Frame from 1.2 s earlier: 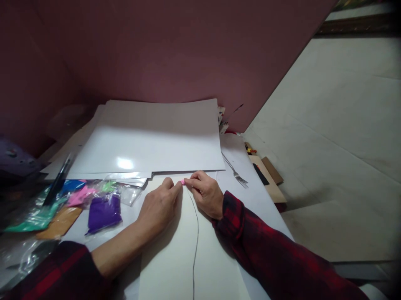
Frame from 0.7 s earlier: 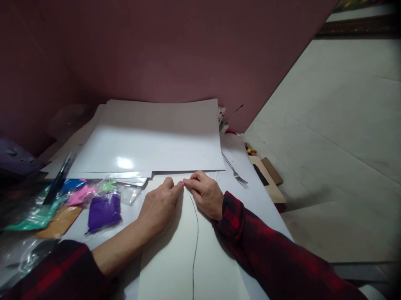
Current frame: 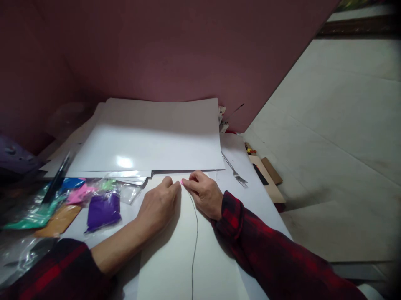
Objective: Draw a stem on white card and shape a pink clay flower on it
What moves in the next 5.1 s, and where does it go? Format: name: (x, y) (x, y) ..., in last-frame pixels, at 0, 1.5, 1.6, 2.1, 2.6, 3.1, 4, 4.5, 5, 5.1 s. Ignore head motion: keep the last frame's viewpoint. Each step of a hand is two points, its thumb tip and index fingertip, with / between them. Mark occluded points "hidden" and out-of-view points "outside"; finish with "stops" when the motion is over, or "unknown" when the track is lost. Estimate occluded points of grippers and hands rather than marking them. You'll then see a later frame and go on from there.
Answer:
clear plastic fork: (217, 176) (217, 176) (217, 176) (224, 178) (219, 173) (203, 167) (204, 171) (201, 173) stops
right hand: (187, 185)/(180, 183) (251, 156)/(248, 157) (238, 163)/(235, 164) (235, 188)/(229, 184) (225, 176)/(217, 170) (197, 164)/(197, 170) (192, 173)/(198, 175) stops

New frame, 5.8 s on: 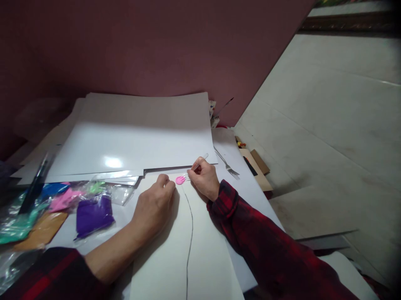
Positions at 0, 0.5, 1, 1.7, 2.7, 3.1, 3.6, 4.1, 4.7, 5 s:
clear plastic fork: (196, 167) (201, 166) (185, 160) (177, 169) (161, 171) (164, 171) (163, 170) (161, 170) (154, 168) (163, 169)
left hand: (168, 190)/(170, 195) (168, 190)/(170, 195) (168, 189)/(170, 195) (172, 182)/(171, 186) (176, 173)/(173, 173) (177, 174)/(175, 176) (173, 176)/(174, 176) (170, 176)/(171, 176) (169, 171)/(167, 171) (176, 172)/(173, 173)
right hand: (190, 170)/(194, 171) (192, 168)/(198, 168) (180, 165)/(182, 167) (172, 174)/(175, 174) (192, 163)/(189, 174) stops

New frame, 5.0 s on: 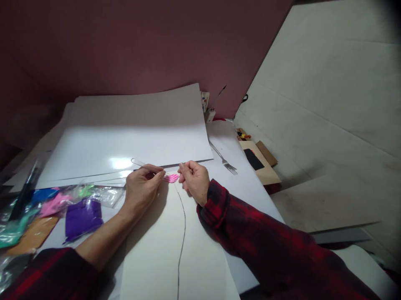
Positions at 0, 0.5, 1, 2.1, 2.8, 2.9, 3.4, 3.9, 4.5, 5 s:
left hand: (165, 172)/(163, 172) (164, 173)/(165, 173) (160, 173)/(161, 173) (166, 175)/(164, 175) (167, 177)/(167, 177) (165, 177)/(166, 177) (161, 177)/(162, 177) (158, 175)/(158, 174) (163, 178)/(163, 178) (159, 178)/(160, 178)

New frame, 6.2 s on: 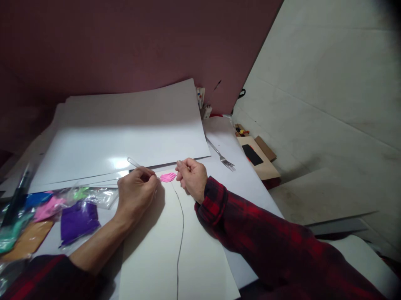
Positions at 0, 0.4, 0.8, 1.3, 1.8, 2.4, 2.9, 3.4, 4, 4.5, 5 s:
clear plastic fork: (144, 168) (140, 167) (161, 172) (180, 151) (171, 154) (167, 157) (165, 157) (168, 155) (168, 157) (168, 155) (165, 159)
left hand: (155, 178)/(156, 177) (151, 175)/(153, 175) (164, 179)/(166, 182) (168, 187)/(168, 191) (168, 191)/(166, 202) stops
right hand: (178, 160)/(178, 171) (178, 160)/(178, 171) (167, 176)/(168, 168) (173, 154)/(179, 160) (167, 161)/(172, 162) (165, 165)/(168, 165) (164, 165)/(167, 166) (164, 161)/(169, 162) (166, 165)/(169, 166) (166, 162)/(170, 163) (165, 165)/(168, 167)

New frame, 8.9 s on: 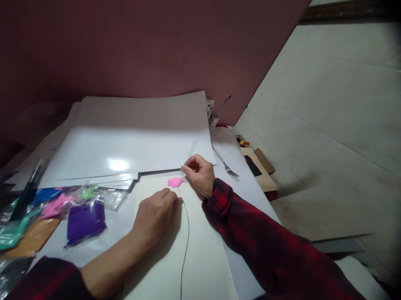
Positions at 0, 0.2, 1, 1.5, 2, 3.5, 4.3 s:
right hand: (183, 167)/(187, 168) (184, 171)/(187, 171) (184, 174)/(186, 175) (189, 172)/(190, 173) (184, 176)/(186, 176) (189, 173)/(191, 173) (187, 174)/(189, 174)

